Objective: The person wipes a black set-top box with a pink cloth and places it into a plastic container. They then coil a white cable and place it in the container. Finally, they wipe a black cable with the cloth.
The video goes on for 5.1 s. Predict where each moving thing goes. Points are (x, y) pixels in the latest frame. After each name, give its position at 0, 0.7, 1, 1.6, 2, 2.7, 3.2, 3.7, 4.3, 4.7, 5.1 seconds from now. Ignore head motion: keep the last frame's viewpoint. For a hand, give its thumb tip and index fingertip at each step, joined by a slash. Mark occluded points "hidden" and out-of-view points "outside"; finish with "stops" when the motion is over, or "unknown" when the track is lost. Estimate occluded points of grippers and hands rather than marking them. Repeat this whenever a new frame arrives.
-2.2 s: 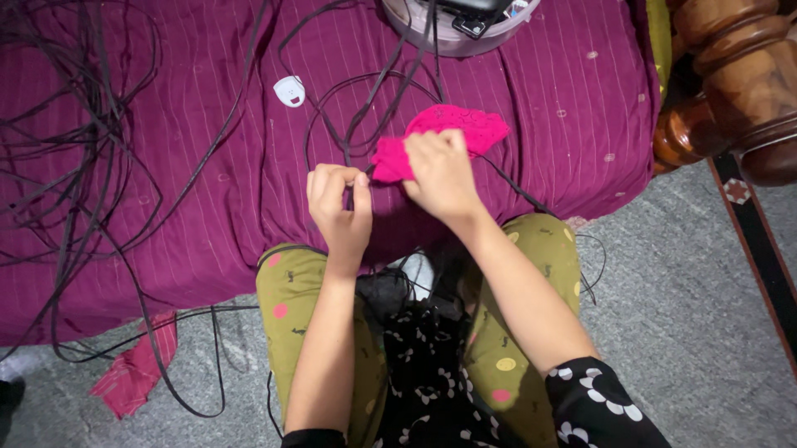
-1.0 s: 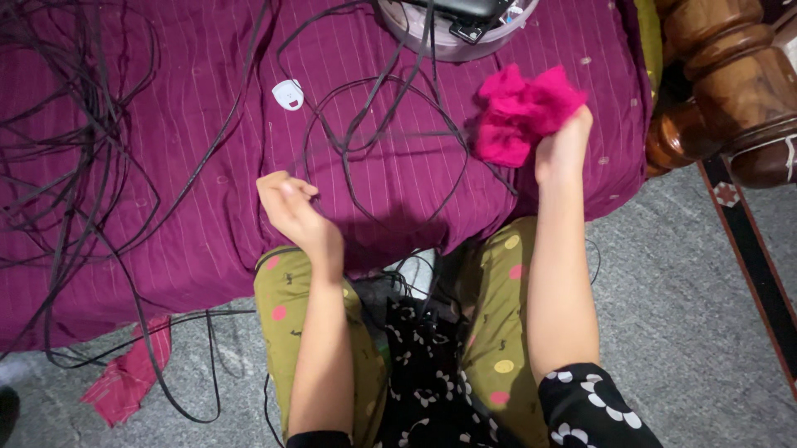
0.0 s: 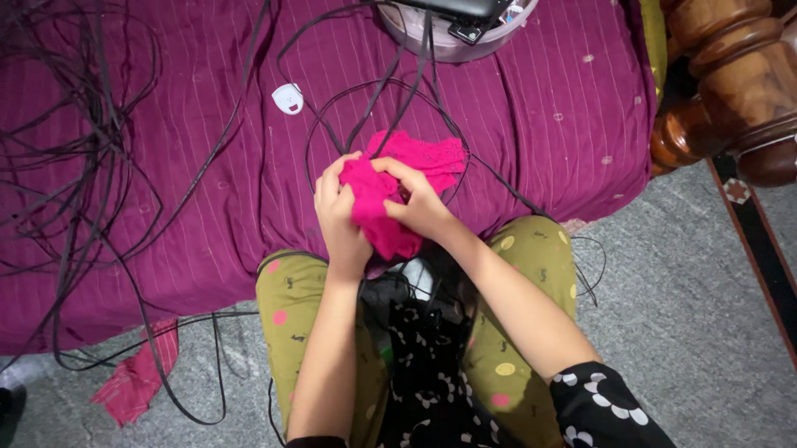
bright pink cloth: (394, 184) (389, 191) (392, 184) (414, 202) (514, 155) (553, 125) (384, 163) (394, 154) (414, 174) (445, 150) (467, 129)
short flat black cable: (355, 147) (359, 154) (362, 163) (316, 193) (322, 196) (333, 203) (351, 175) (351, 188) (361, 241) (362, 249) (322, 239)
left hand: (381, 195)/(367, 168) (359, 193)/(381, 178) (360, 190)/(372, 193) (204, 196)/(227, 203) (89, 281)/(97, 282) (192, 202)/(222, 207) (354, 223)/(351, 213) (347, 212)/(353, 201) (334, 273)/(331, 270) (259, 373)/(284, 351) (118, 408)/(153, 409)
right hand: (377, 200)/(369, 166) (381, 196)/(378, 169) (394, 186)/(391, 160) (421, 201)/(406, 195) (536, 120)/(534, 122) (602, 136)/(623, 104) (356, 218)/(351, 197) (389, 209)/(368, 189) (419, 174)/(424, 157) (463, 121)/(470, 108) (492, 95)/(507, 79)

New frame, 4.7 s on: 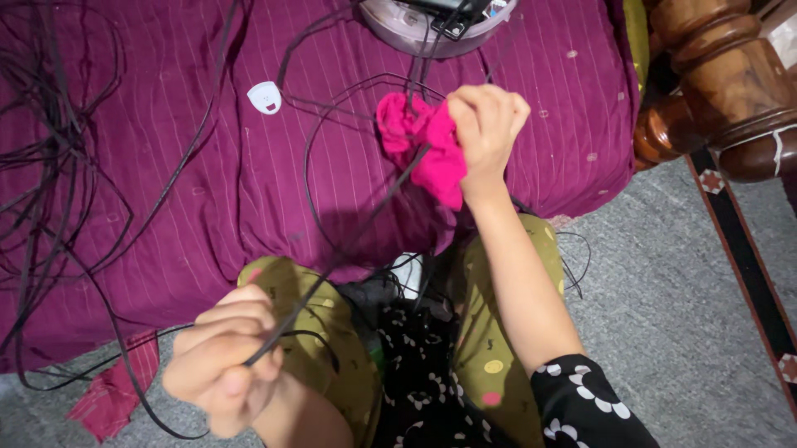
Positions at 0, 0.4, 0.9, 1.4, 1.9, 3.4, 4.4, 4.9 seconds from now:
bright pink cloth: (428, 144) (449, 123) (493, 99) (485, 112) (403, 146) (406, 149) (406, 147) (410, 136)
short flat black cable: (346, 249) (304, 240) (312, 232) (268, 172) (345, 174) (279, 200) (264, 197) (263, 199)
left hand: (241, 384)/(268, 358) (91, 426)/(130, 424) (15, 430)/outside (102, 266)/(94, 216) (358, 209)/(357, 170) (325, 221)/(313, 225) (311, 212)/(304, 219) (269, 212)/(279, 217)
right hand: (445, 115)/(453, 101) (474, 88)/(488, 71) (533, 87)/(536, 67) (527, 90)/(516, 75) (361, 202)/(366, 176) (366, 223)/(342, 191) (364, 206)/(342, 171) (391, 164)/(380, 132)

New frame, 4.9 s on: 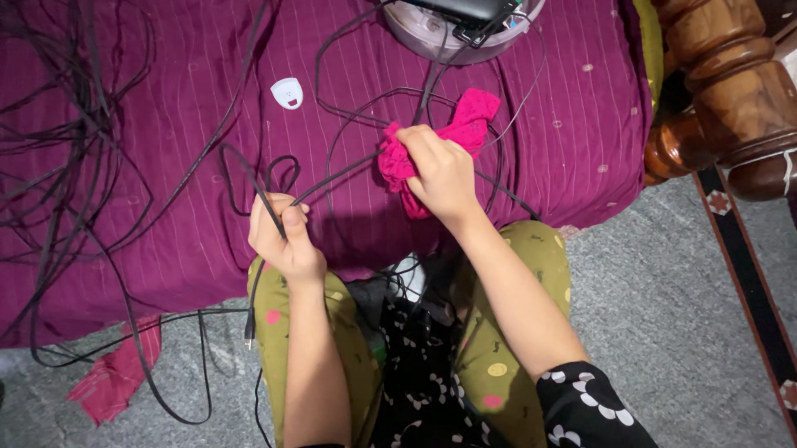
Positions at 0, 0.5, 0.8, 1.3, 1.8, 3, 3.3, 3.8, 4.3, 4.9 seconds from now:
bright pink cloth: (430, 139) (432, 142) (433, 145) (431, 146) (435, 140) (426, 162) (430, 153) (474, 160) (483, 163) (441, 160)
short flat black cable: (284, 194) (274, 192) (264, 170) (276, 162) (286, 158) (239, 130) (335, 129) (436, 166) (429, 147) (373, 172)
left hand: (291, 206)/(298, 213) (264, 203)/(279, 205) (264, 178)/(282, 197) (285, 178)/(301, 194) (292, 178)/(307, 197) (221, 124)/(248, 137) (360, 146)/(353, 134) (425, 179)/(424, 157) (401, 181)/(387, 132) (362, 155)/(384, 152)
right hand: (409, 166)/(401, 133) (418, 166)/(402, 135) (404, 185)/(404, 168) (395, 187)/(399, 172) (400, 171)/(396, 147) (393, 188)/(388, 174) (415, 152)/(397, 139) (510, 103)/(506, 106) (549, 117)/(524, 126) (429, 153)/(425, 125)

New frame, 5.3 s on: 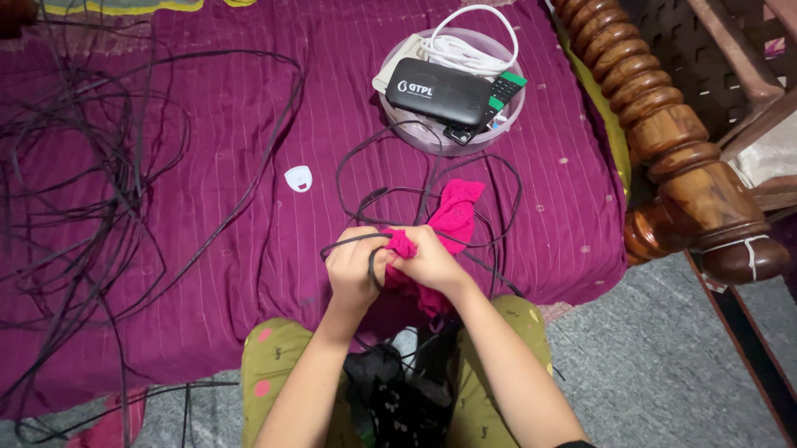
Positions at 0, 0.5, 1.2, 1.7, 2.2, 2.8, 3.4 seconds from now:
bright pink cloth: (443, 234) (445, 230) (428, 235) (420, 244) (404, 280) (404, 280) (427, 228)
short flat black cable: (369, 246) (396, 229) (375, 242) (268, 215) (280, 204) (282, 206) (371, 232)
left hand: (389, 245)/(383, 238) (380, 246)/(396, 228) (352, 230)/(359, 233) (249, 223)/(254, 224) (275, 208)/(274, 203) (271, 207)/(276, 202) (370, 235)/(358, 238)
right hand: (387, 256)/(384, 243) (411, 227)/(412, 207) (463, 204)/(441, 195) (393, 270)/(387, 247) (466, 347)/(442, 308) (429, 326)/(422, 284) (445, 209)/(448, 202)

